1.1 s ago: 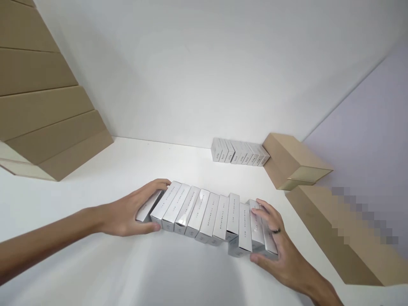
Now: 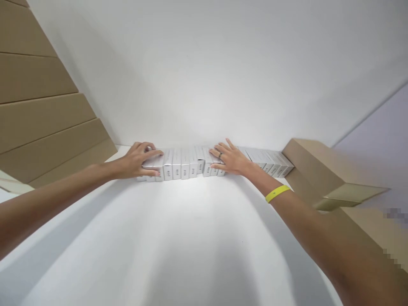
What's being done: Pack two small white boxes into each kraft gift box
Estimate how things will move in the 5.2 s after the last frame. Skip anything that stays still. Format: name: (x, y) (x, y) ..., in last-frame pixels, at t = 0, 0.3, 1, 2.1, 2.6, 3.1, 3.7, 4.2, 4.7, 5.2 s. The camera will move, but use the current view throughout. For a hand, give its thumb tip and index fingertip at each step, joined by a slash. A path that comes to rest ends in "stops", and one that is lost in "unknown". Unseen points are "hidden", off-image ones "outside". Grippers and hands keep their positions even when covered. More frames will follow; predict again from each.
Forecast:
bunch of four small white boxes: (159, 165) (175, 155) (166, 154) (162, 153) (170, 153) (169, 154) (170, 151) (161, 163) (194, 272) (203, 267)
bunch of four small white boxes: (193, 162) (200, 157) (198, 156) (194, 158) stops
left hand: (159, 171)/(162, 155) (178, 162)/(180, 146) (192, 160)/(190, 145) (134, 154)/(129, 152) (156, 148)/(153, 147) (164, 150)/(162, 148) (177, 154)/(155, 140) (164, 173)/(144, 157) outside/(184, 248) outside/(196, 233)
right hand: (210, 166)/(209, 152) (222, 162)/(223, 149) (205, 161)/(208, 147) (228, 194)/(223, 180) (222, 220)/(214, 209) (216, 244)/(206, 232) (211, 261)/(202, 248) (213, 258)/(206, 238) outside/(211, 230) outside/(216, 229)

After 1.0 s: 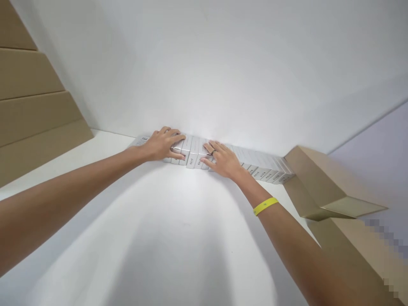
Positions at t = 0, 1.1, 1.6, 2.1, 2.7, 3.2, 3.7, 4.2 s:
bunch of four small white boxes: (156, 147) (152, 146) (161, 147) (160, 147) (162, 144) (150, 159) outside (199, 305)
left hand: (187, 157)/(185, 140) (116, 144)/(110, 141) (145, 140)/(142, 138) (155, 142)/(152, 139) (170, 149)/(145, 130) (153, 171)/(129, 149) outside/(176, 286) outside/(195, 265)
right hand: (202, 160)/(205, 144) (229, 202)/(225, 186) (220, 233)/(212, 220) (212, 264)/(202, 251) (206, 285)/(196, 271) (208, 281)/(200, 255) outside/(212, 254) outside/(219, 254)

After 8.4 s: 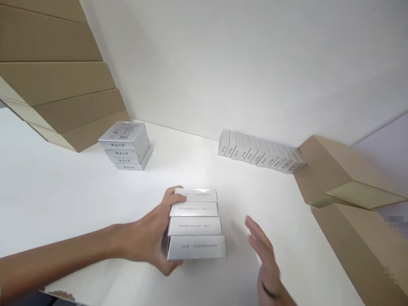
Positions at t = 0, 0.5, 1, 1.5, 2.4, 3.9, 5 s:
bunch of four small white boxes: (196, 224) (210, 224) (215, 213) (215, 215) (210, 213) (213, 217) (211, 213)
left hand: (174, 257)/(188, 198) (186, 254)/(209, 194) (197, 251)/(209, 189) (194, 261)/(209, 188) (184, 268)/(208, 188) (190, 251)/(205, 207) (187, 265)/(197, 198)

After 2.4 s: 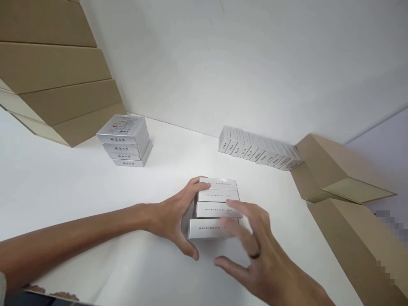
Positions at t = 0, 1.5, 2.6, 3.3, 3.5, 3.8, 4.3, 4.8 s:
bunch of four small white boxes: (215, 209) (217, 213) (216, 210) (215, 219) (216, 221) (214, 221) (214, 223) (214, 226)
left hand: (191, 263)/(213, 185) (195, 246)/(211, 204) (192, 260)/(205, 195) (179, 246)/(204, 242) (180, 247)/(204, 245) (187, 250)/(205, 238) (200, 252)/(201, 228) (197, 261)/(200, 208)
right hand: (222, 251)/(222, 221) (223, 203)/(232, 174) (238, 217)/(231, 184) (234, 202)/(222, 188) (232, 199)/(223, 188) (225, 207)/(221, 193) (225, 229)/(225, 187) (243, 225)/(237, 195)

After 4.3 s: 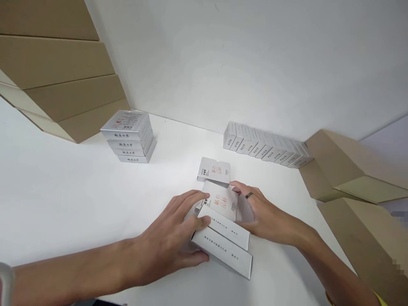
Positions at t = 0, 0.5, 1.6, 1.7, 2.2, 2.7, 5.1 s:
bunch of four small white boxes: (221, 221) (221, 224) (209, 222) (213, 222) (214, 218) (212, 186) (180, 139)
kraft gift box: (368, 247) (368, 247) (368, 247) (368, 247) (368, 247) (368, 247) (255, 212)
left hand: (206, 250)/(207, 226) (203, 259)/(207, 205) (191, 259)/(208, 192) (192, 259)/(212, 187) (196, 253)/(214, 188) (211, 179)/(196, 153) (200, 206)/(191, 203)
right hand: (232, 227)/(231, 184) (251, 224)/(245, 192) (228, 273)/(239, 188) (218, 276)/(230, 192) (214, 258)/(226, 195) (228, 198)/(231, 182) unknown

